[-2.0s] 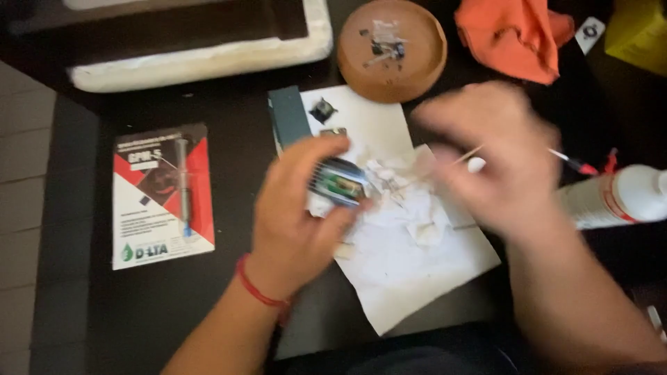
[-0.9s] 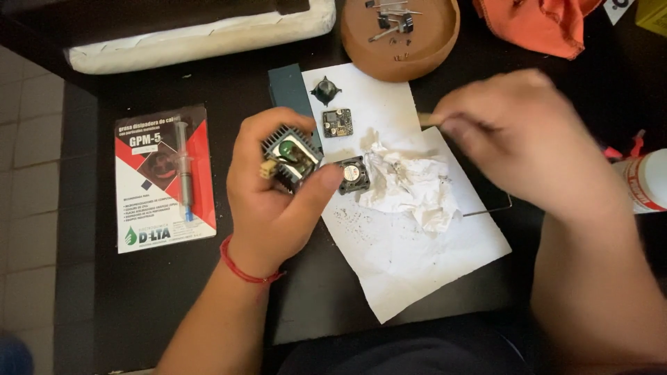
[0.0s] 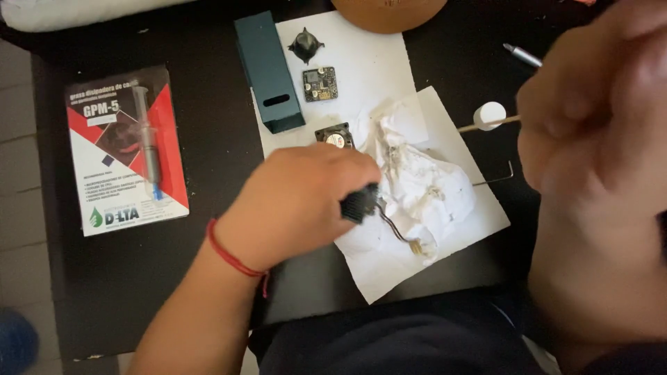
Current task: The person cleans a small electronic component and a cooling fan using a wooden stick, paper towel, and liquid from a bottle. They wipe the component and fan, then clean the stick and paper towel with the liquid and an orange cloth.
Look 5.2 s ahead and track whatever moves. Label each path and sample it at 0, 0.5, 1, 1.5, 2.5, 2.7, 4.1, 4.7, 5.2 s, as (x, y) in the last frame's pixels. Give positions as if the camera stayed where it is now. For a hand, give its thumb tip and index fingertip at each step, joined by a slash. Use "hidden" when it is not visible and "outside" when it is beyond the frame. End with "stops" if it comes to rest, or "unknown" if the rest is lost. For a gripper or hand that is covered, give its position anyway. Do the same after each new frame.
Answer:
black finned electronic module with wire: (360, 202) (395, 228) (253, 140) (271, 150) (211, 141) (220, 136) (350, 194) (314, 162) (334, 165)
thin wooden stick: (505, 121) (479, 70) (504, 57) (530, 42) (526, 54) (501, 67) (533, 86) stops
crumpled stained paper towel: (422, 187) (422, 182) (332, 131) (389, 158) (408, 178) (392, 185) (475, 18) (367, 113) (399, 127)
left hand: (342, 214)/(361, 197) (390, 234)/(398, 212) (298, 162)/(306, 105) (316, 177)/(310, 142) (268, 144)/(259, 128) (293, 147)/(260, 123) (395, 214)/(410, 161) (368, 190)/(382, 119) (385, 187)/(366, 150)
right hand: (647, 44)/(588, 53) (429, 82)/(390, 94) (418, 150)/(417, 40) (416, 123)/(411, 115) (438, 138)/(432, 144) (423, 151)/(424, 156) outside/(475, 24) (433, 123)/(458, 17) (406, 94)/(407, 91)

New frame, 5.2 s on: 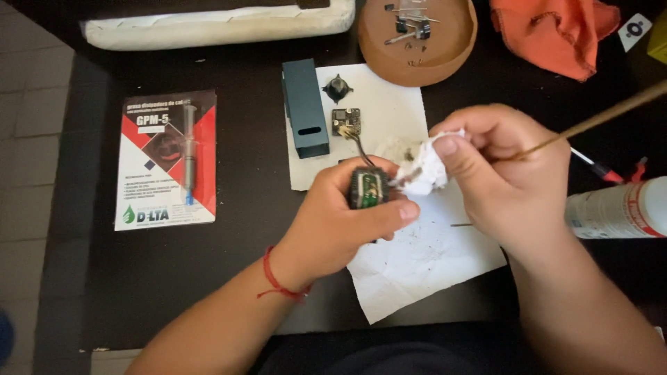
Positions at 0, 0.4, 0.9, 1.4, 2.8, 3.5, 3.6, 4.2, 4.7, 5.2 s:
black finned electronic module with wire: (369, 190) (359, 183) (350, 182) (350, 176) (378, 215) (372, 223) (372, 222) (379, 225) (379, 228) (381, 230)
thin wooden stick: (542, 146) (549, 126) (526, 134) (504, 141) (549, 186) (505, 217) (467, 203) (500, 219) (503, 219) (492, 225)
crumpled stained paper towel: (427, 165) (428, 163) (405, 188) (407, 199) (419, 191) (416, 196) (418, 196) (405, 191) (410, 202) (406, 192)
left hand: (414, 212)/(397, 180) (402, 208)/(389, 178) (398, 203)/(393, 179) (387, 191)/(378, 169) (391, 205)/(396, 187) (400, 211)/(399, 198) (395, 212)/(391, 201) (401, 226)/(400, 196) stops
right hand: (438, 139)/(438, 136) (439, 134)/(455, 127) (410, 191)/(392, 145) (418, 209)/(401, 132) (616, 217)/(596, 210) (505, 211)/(445, 204) (498, 197)/(481, 232) (463, 215)/(429, 217) (491, 222)/(453, 221) (461, 219)/(430, 219)

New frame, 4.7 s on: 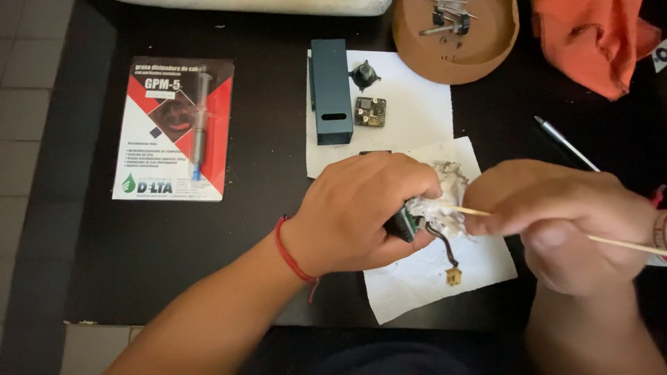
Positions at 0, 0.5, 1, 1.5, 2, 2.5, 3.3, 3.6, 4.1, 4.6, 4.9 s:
black finned electronic module with wire: (403, 223) (406, 225) (404, 219) (399, 206) (404, 216) (407, 225) (408, 230) (407, 232) stops
thin wooden stick: (552, 228) (539, 233) (530, 244) (531, 243) (535, 237) (549, 216) (541, 223) (545, 226) (540, 230) (541, 233) (550, 234)
crumpled stained paper towel: (440, 200) (437, 189) (433, 189) (433, 172) (437, 183) (438, 198) (435, 202) (439, 207) (437, 208) (437, 209) (440, 204)
left hand: (430, 229)/(430, 198) (430, 225)/(433, 197) (423, 222)/(426, 188) (416, 207)/(417, 176) (424, 217)/(426, 187) (432, 233)/(436, 199) (437, 234)/(442, 206) (438, 237)/(442, 209) (436, 237)/(441, 208) (436, 236)/(441, 208) (441, 238)/(446, 208)
right hand: (542, 230)/(492, 224) (505, 223)/(466, 220) (483, 227)/(448, 218) (484, 216)/(461, 222) (489, 222)/(454, 212) (508, 208)/(468, 217) (503, 215)/(467, 222) (511, 219)/(473, 222) (505, 224)/(467, 226) (510, 227)/(471, 227) (515, 227)/(479, 229)

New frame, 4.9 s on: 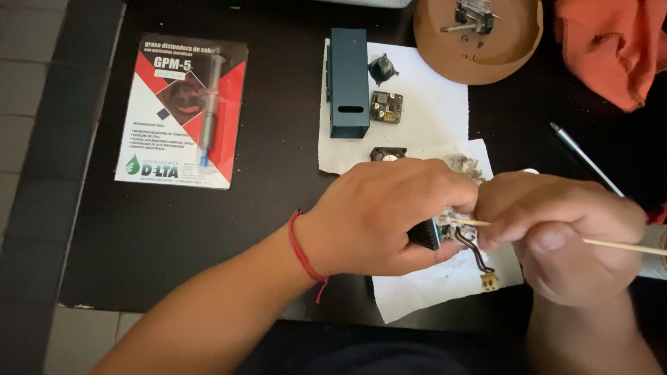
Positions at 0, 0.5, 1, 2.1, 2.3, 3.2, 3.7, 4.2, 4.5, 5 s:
black finned electronic module with wire: (426, 233) (427, 235) (426, 232) (424, 238) (427, 232) (425, 195) (428, 178) (430, 178) (417, 190) (435, 214)
thin wooden stick: (578, 240) (577, 243) (579, 240) (574, 238) (579, 231) (547, 237) (573, 236) (565, 181) outside (635, 191)
crumpled stained paper towel: (459, 203) (460, 198) (458, 203) (454, 206) (459, 206) (460, 187) (469, 196) (497, 141) (517, 117) (517, 117)
left hand: (457, 238)/(466, 208) (452, 240)/(462, 209) (453, 238)/(461, 205) (444, 242)/(457, 211) (447, 235)/(462, 206) (444, 215)/(460, 160) (459, 199)/(453, 110) (427, 201)/(458, 115) (418, 205)/(447, 168) (482, 218)/(476, 200)
right hand: (543, 231)/(501, 231) (536, 234)/(491, 233) (539, 228)/(490, 229) (529, 227)/(486, 234) (537, 221)/(492, 229) (458, 214)/(496, 207) (490, 181)/(512, 181) (552, 107)/(569, 105) outside/(580, 177) (596, 188)/(520, 206)

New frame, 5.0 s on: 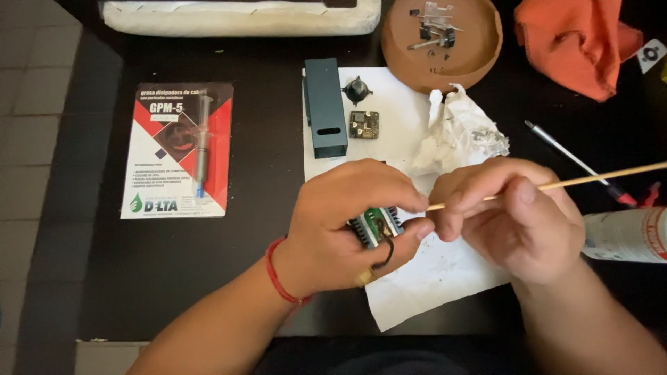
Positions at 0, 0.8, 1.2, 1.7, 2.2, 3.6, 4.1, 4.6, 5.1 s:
black finned electronic module with wire: (376, 224) (392, 170) (429, 195) (377, 144) (553, 55) (531, 88) stops
thin wooden stick: (552, 185) (450, 247) (496, 241) (492, 239) (521, 132) (548, 172) (461, 184) (573, 186) (450, 184)
crumpled stained paper towel: (459, 133) (459, 133) (459, 133) (459, 133) (459, 133) (459, 133) (438, 128) (437, 111) (362, 138)
small black cooling fan: (366, 172) (366, 172) (366, 172) (366, 172) (368, 170) (358, 168) (385, 203) (406, 209) (406, 209)
left hand: (431, 223)/(420, 207) (404, 178)/(393, 124) (427, 231)/(419, 172) (374, 170)/(361, 119) (389, 170)/(393, 150) (355, 194)/(356, 153) (375, 223)/(391, 191) (379, 164)/(358, 90) (329, 135)/(319, 152)
right hand: (521, 186)/(462, 209) (393, 211)/(441, 205) (445, 211)/(486, 220) (430, 168)/(467, 160) (515, 90)/(553, 96) (593, 55)/(575, 76) (447, 157)/(458, 139) (438, 135)/(463, 130) (465, 136)/(421, 127)

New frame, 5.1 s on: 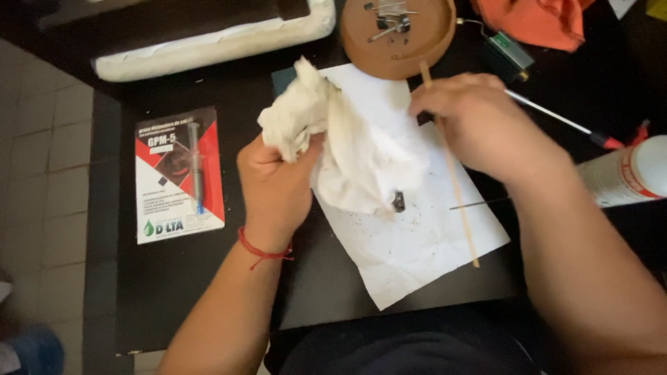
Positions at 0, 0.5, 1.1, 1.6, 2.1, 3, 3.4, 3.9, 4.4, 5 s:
thin wooden stick: (450, 167) (471, 252) stops
crumpled stained paper towel: (339, 141) (341, 162) (361, 141) (384, 126) (382, 147) (396, 174) (385, 148) (400, 131) (418, 155) (343, 141)
left hand: (319, 142)/(312, 160) (338, 152)/(338, 146) (325, 140)/(333, 128) (389, 193)/(394, 159) (339, 153)/(358, 154) (380, 189)/(381, 134) (395, 180)/(367, 129) (309, 127)/(298, 94) (341, 144)/(345, 128) (281, 111)/(281, 92)
right hand: (456, 118)/(410, 117) (394, 166)/(378, 84) (378, 167)/(354, 114) (407, 125)/(353, 111) (411, 121)/(357, 97) (424, 129)/(357, 180) (403, 156)/(377, 82) (429, 100)/(440, 57) (433, 135)/(436, 37) (390, 166)/(393, 79)

